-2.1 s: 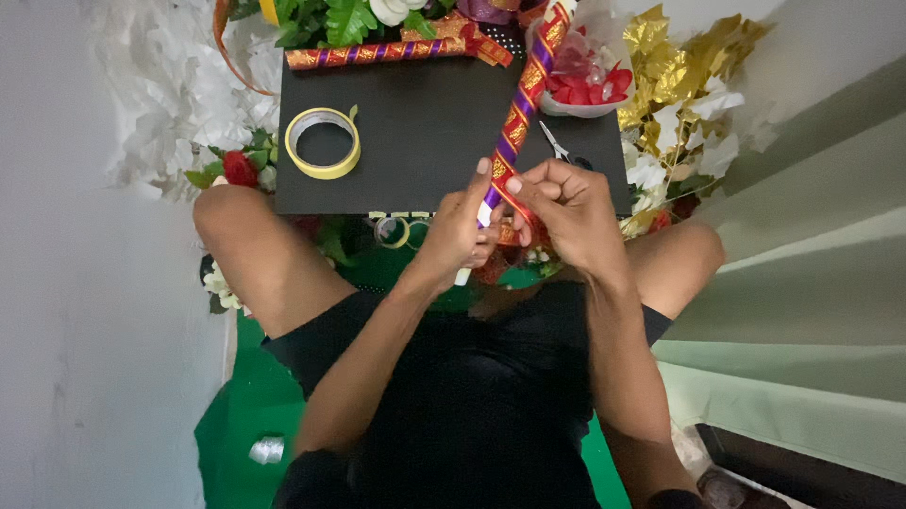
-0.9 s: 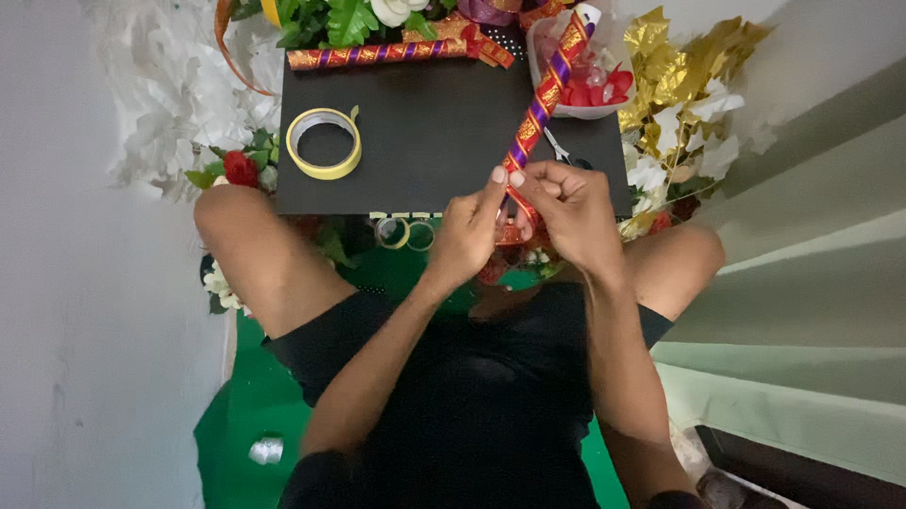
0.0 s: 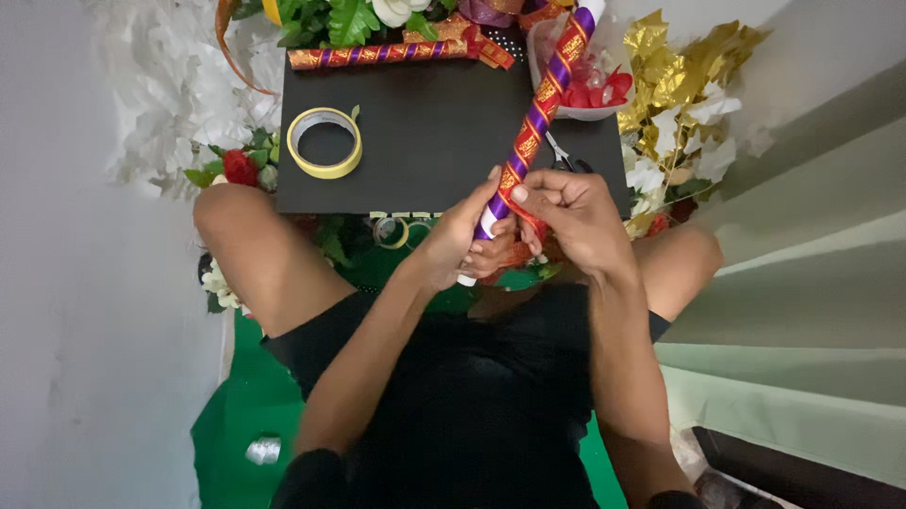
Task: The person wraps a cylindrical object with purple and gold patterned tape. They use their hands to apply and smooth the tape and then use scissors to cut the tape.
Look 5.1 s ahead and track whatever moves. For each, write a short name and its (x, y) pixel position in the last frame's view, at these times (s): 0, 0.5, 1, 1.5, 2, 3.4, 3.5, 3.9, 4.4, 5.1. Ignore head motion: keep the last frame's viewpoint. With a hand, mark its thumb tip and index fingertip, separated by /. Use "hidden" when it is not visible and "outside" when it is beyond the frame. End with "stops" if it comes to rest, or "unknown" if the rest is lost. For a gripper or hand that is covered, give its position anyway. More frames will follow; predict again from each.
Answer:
purple and red wrapped tube with white ends: (528, 141) (527, 139) (517, 131) (531, 137) (530, 133) (493, 156) (487, 166) (452, 147) (464, 180) (471, 195)
red ribbon with gold pattern: (527, 215) (521, 210) (520, 212) (527, 217) (528, 209) (531, 231) (528, 235) (502, 175) (529, 199) (539, 205)
left hand: (491, 164)/(499, 231) (504, 177)/(508, 234) (491, 162)/(499, 228) (493, 168)/(496, 232) (501, 172)/(519, 234) (513, 204)/(505, 201) (509, 213)/(504, 209) (491, 164)/(492, 167) (521, 199)/(515, 188) (522, 212)/(515, 199)
right hand: (517, 194)/(511, 196) (514, 184)/(505, 186) (513, 187)/(513, 192) (514, 197)/(505, 194) (516, 183)/(508, 181) (514, 215)/(521, 232) (513, 219)/(518, 234) (622, 178)/(543, 235) (536, 212)/(519, 219) (524, 205)/(526, 214)

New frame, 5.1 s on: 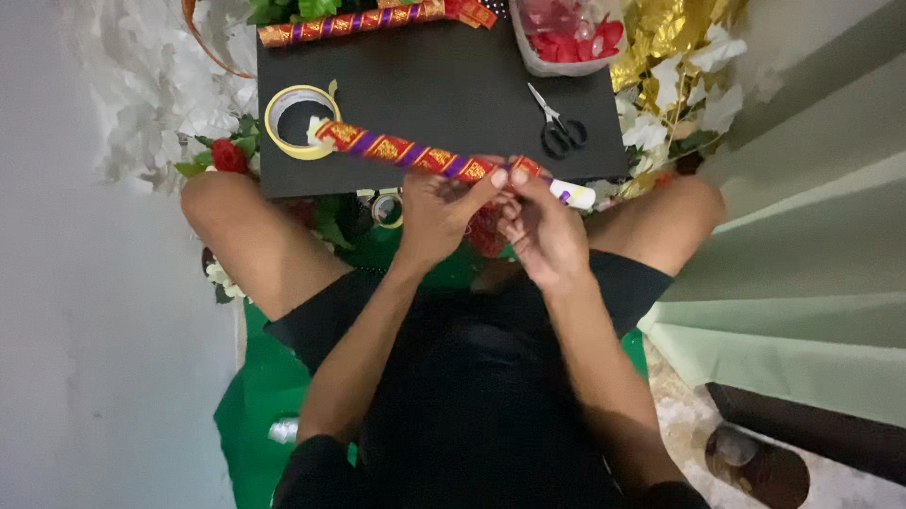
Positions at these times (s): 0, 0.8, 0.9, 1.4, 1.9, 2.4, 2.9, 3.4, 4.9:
purple and red wrapped tube with white ends: (453, 164) (439, 152) (440, 152) (440, 149) (443, 154) (442, 155) (441, 162) (441, 164) (446, 170)
red ribbon with gold pattern: (525, 168) (545, 164) (551, 158) (558, 144) (559, 141) (560, 140) (558, 141) stops
left hand: (504, 177)/(497, 164) (510, 183)/(509, 175) (510, 177)/(511, 171) (498, 135)/(508, 154) (504, 154)/(502, 157) (500, 147)/(502, 171) (504, 161)/(504, 172) (500, 165)/(509, 163) (497, 175)/(491, 172)
right hand: (509, 170)/(513, 179) (520, 177)/(531, 175) (525, 166)/(530, 169) (521, 153)/(534, 159) (522, 160)/(532, 163) (517, 158)/(528, 159) (509, 167)/(518, 163) (520, 173)/(528, 183) (539, 174)/(544, 177)

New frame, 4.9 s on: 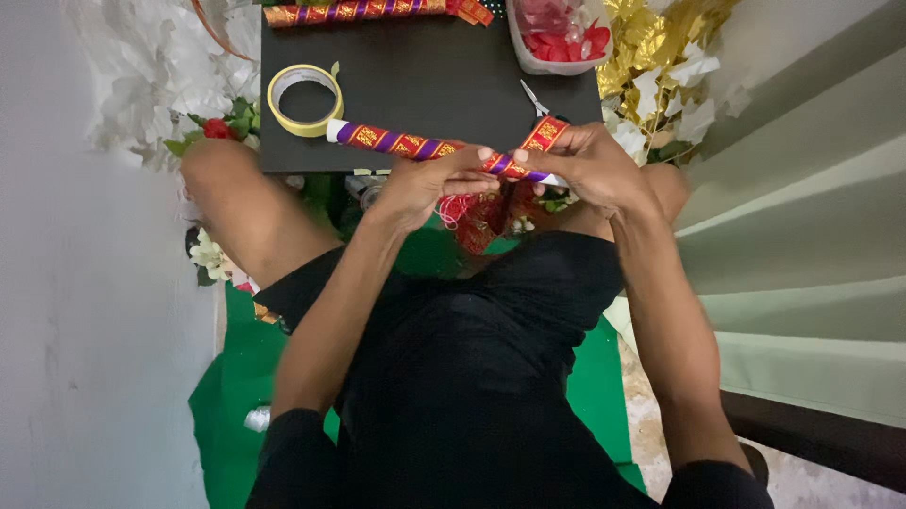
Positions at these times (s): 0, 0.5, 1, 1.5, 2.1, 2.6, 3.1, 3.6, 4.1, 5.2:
purple and red wrapped tube with white ends: (443, 153) (437, 148) (436, 147) (438, 132) (438, 135) (439, 146) (432, 146) stops
left hand: (493, 157)/(486, 156) (485, 136)/(483, 143) (485, 144)/(481, 139) (480, 114)/(476, 128) (487, 134)/(480, 128) (483, 148)/(482, 133) (479, 140)/(474, 140) (477, 144)/(470, 142) (476, 136)/(476, 147) (482, 127)/(477, 150)
right hand: (530, 161)/(535, 166) (514, 148)/(524, 155) (513, 151)/(522, 162) (512, 136)/(521, 147) (517, 137)/(522, 141) (523, 153)/(533, 161) (509, 144)/(515, 151) (515, 149)/(521, 156) stops

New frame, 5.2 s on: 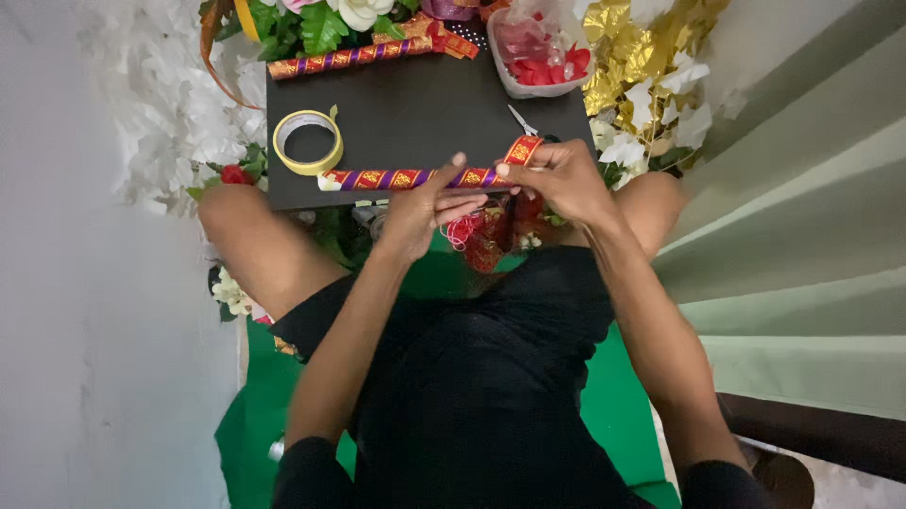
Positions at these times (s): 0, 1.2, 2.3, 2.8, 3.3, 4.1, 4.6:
red ribbon with gold pattern: (522, 150) (518, 155) (517, 154) (516, 156) (519, 151) (515, 160) (503, 181)
left hand: (468, 154)/(469, 175) (472, 176)/(468, 172) (474, 172)/(472, 177) (472, 179)/(470, 172) (470, 160)/(475, 163) (470, 179)/(470, 173) (469, 198)/(469, 179)

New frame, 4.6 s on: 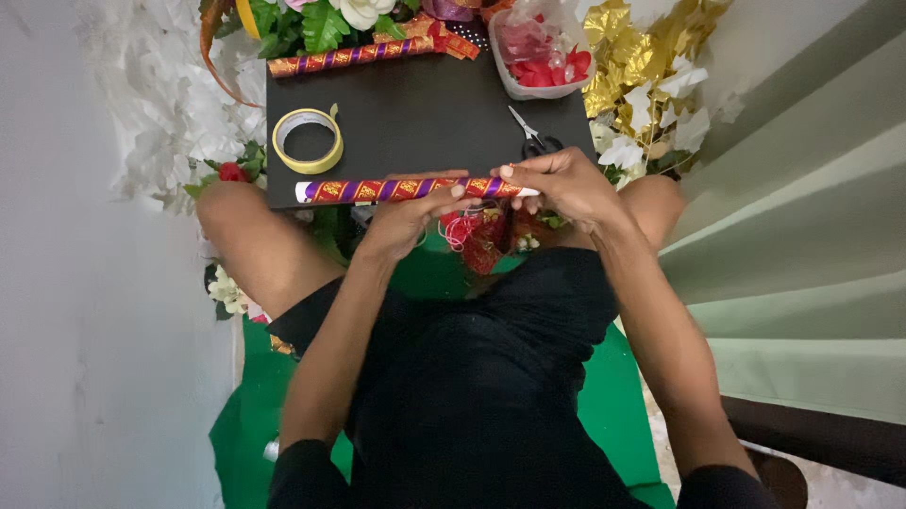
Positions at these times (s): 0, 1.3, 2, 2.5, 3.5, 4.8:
purple and red wrapped tube with white ends: (416, 189) (374, 290) (360, 290) (342, 290) (349, 269) (373, 251)
small piece of yellow tape: hidden (440, 197) (440, 197) (441, 197) (440, 231) (464, 210)
left hand: (468, 198)/(468, 179) (456, 286)/(443, 260) (431, 279)/(425, 285) (414, 268)/(402, 267) (437, 247)/(421, 241) (457, 234)/(433, 216)
right hand: (506, 176)/(505, 179) (448, 275)/(446, 260) (434, 268)/(432, 261) (446, 197)/(449, 206) (444, 234)/(450, 233) (464, 210)/(468, 180)

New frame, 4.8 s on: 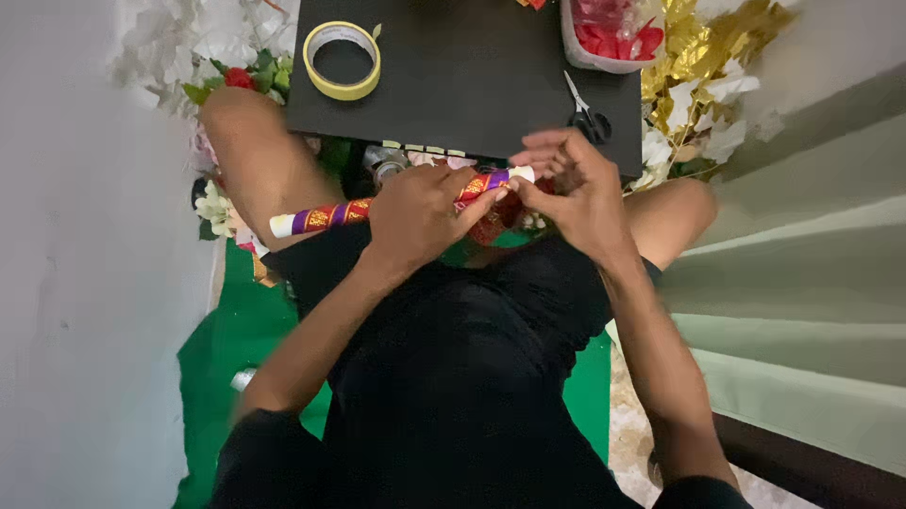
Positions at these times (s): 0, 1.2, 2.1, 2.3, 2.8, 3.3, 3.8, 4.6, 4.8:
purple and red wrapped tube with white ends: (402, 201) (416, 249) (431, 275) (433, 275) (429, 278) (425, 276) (423, 239) (476, 217) (482, 209)
wrapped tube with red tip: hidden outside (402, 8) stops
orange glitter ribbon strip: hidden hidden outside outside outside outside outside (557, 176) (561, 167)
left hand: (495, 201)/(472, 176) (445, 169)/(465, 202) (469, 206)/(474, 237) (471, 210)/(484, 241) (466, 209)/(479, 245) (462, 211)/(474, 239) (453, 168)/(470, 204) (528, 161)/(528, 195) (544, 159)/(544, 180)
right hand: (510, 176)/(521, 144) outside (438, 14)/(451, 28) outside outside outside (535, 4)/outside (553, 190)/(548, 190) (550, 175)/(549, 176)

